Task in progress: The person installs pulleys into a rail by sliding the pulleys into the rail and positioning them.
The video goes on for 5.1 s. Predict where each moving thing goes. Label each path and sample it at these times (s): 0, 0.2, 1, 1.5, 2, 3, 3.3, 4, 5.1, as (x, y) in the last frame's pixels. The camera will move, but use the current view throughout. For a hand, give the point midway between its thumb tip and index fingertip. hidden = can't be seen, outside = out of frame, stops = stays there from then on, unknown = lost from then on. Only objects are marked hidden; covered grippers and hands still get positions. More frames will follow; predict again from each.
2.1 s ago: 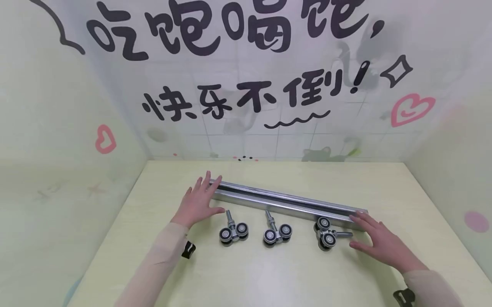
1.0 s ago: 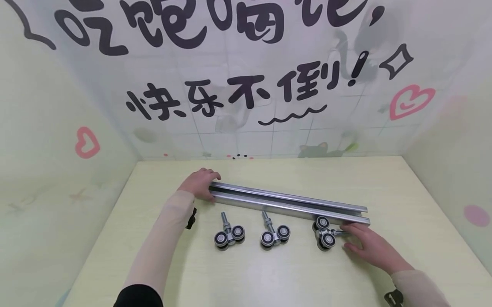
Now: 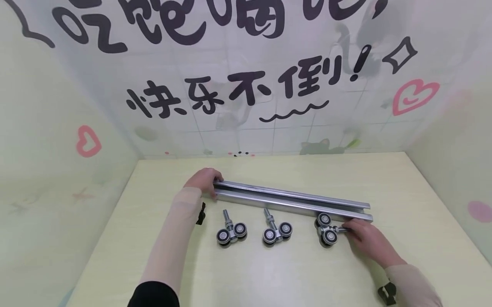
right hand: (336, 230) (338, 230) (339, 229) (331, 225) (322, 226) stops

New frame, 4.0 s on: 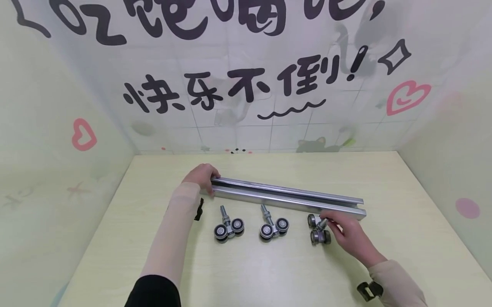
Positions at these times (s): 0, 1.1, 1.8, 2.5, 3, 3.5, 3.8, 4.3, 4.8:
metal four-wheel pulley with bolt: (320, 229) (320, 232) (319, 231) (319, 232) (318, 231) (319, 231) (318, 232) (323, 232) (335, 231)
right hand: (317, 220) (318, 221) (318, 223) (317, 223) (317, 223) (317, 224) (317, 222) (322, 223) (337, 222)

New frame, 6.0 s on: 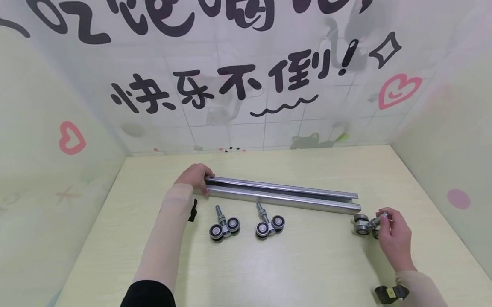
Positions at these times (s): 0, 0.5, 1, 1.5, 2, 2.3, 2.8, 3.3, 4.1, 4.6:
metal four-wheel pulley with bolt: (369, 225) (376, 217) (374, 208) (369, 205) (365, 203) (360, 201) (360, 201) (358, 200) (353, 199) (348, 199)
right hand: (374, 215) (382, 207) (379, 199) (372, 194) (365, 192) (360, 191) (358, 191) (357, 191) (349, 191) (344, 190)

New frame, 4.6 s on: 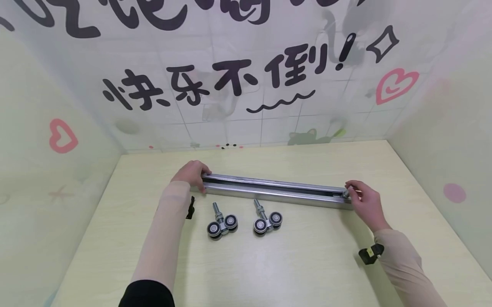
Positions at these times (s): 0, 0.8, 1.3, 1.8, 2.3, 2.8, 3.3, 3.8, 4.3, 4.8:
left hand: (202, 183) (202, 183) (202, 184) (202, 184) (202, 184) (210, 183) (264, 176) (311, 180) (336, 186) (339, 188)
right hand: (341, 187) (331, 185) (333, 191) (333, 199) stops

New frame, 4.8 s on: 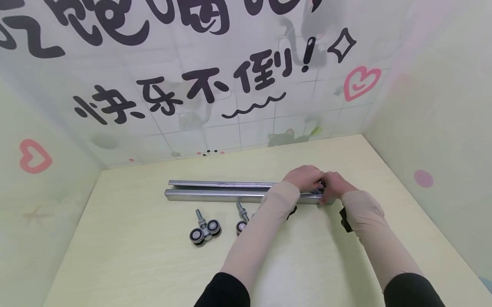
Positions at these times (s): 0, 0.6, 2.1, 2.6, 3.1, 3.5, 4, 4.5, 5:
metal four-wheel pulley with bolt: (317, 188) (317, 188) (299, 187) (289, 189) (288, 189) (286, 189) (272, 188) (264, 187) (257, 187)
left hand: (315, 185) (313, 184) (293, 183) (283, 182) (282, 182) (282, 183) (267, 183) (258, 183) (250, 182)

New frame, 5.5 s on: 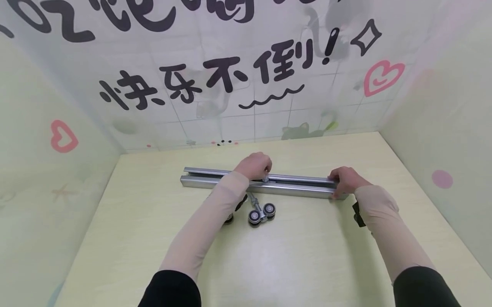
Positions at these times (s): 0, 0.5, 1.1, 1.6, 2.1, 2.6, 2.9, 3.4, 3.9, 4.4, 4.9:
metal four-wheel pulley with bolt: (264, 178) (254, 177) (241, 176) (230, 174) (223, 174) (213, 173) (207, 173) (200, 172) (194, 172) stops
left hand: (260, 173) (249, 172) (234, 171) (225, 170) (216, 170) (206, 169) (201, 169) (192, 168) (186, 167) stops

